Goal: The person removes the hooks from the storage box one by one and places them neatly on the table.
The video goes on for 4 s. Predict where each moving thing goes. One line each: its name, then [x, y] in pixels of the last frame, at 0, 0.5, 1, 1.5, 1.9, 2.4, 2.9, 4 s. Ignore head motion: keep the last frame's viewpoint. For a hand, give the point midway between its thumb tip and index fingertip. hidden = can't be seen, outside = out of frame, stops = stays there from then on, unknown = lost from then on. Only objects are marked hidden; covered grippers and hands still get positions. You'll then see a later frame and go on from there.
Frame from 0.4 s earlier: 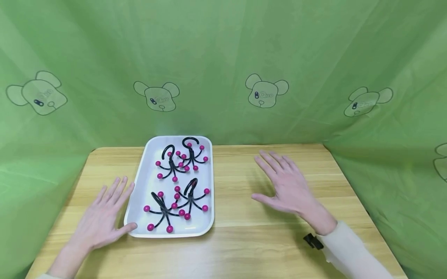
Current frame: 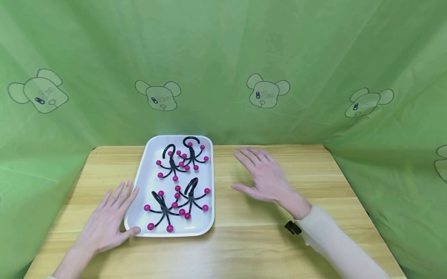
right hand: [244, 168] [228, 160] [214, 151] [206, 145] [203, 143] [202, 139] [202, 139] [203, 132]

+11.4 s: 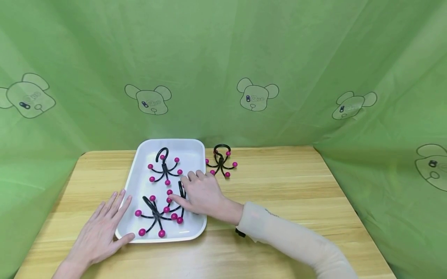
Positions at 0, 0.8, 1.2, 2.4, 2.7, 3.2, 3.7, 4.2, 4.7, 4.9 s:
black six-arm hook with pink balls: [183, 201] [183, 200] [183, 201] [185, 192] [190, 191] [205, 190] [220, 190] [233, 192] [244, 188] [247, 186]
right hand: [190, 187] [193, 184] [192, 185] [198, 179] [202, 177] [216, 174] [231, 175] [245, 177] [258, 173] [261, 171]

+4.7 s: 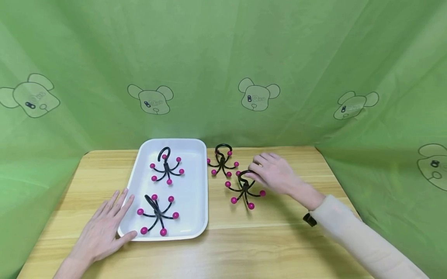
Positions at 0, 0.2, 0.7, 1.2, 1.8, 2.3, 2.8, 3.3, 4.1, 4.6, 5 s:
black six-arm hook with pink balls: [245, 188] [248, 185] [254, 179] [257, 172] [260, 164] stops
right hand: [259, 173] [262, 171] [269, 165] [272, 158] [275, 151] [273, 151] [273, 151] [272, 149] [267, 148] [258, 153] [250, 158]

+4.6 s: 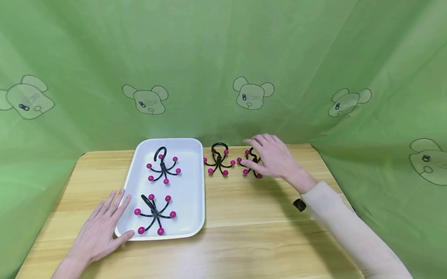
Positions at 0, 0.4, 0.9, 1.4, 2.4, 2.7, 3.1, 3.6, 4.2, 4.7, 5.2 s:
right hand: [253, 151] [245, 156] [226, 170] [200, 184] [163, 201] [160, 203] [161, 204] [159, 203] [159, 202] [160, 202] [164, 199]

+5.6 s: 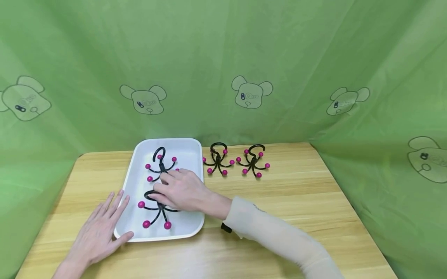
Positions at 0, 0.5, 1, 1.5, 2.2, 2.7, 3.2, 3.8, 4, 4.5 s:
black six-arm hook with pink balls: [161, 205] [171, 199] [188, 190] [202, 187] [218, 188] [222, 190] stops
right hand: [168, 193] [178, 185] [200, 177] [216, 174] [233, 174] [236, 176] [239, 176] [238, 180] stops

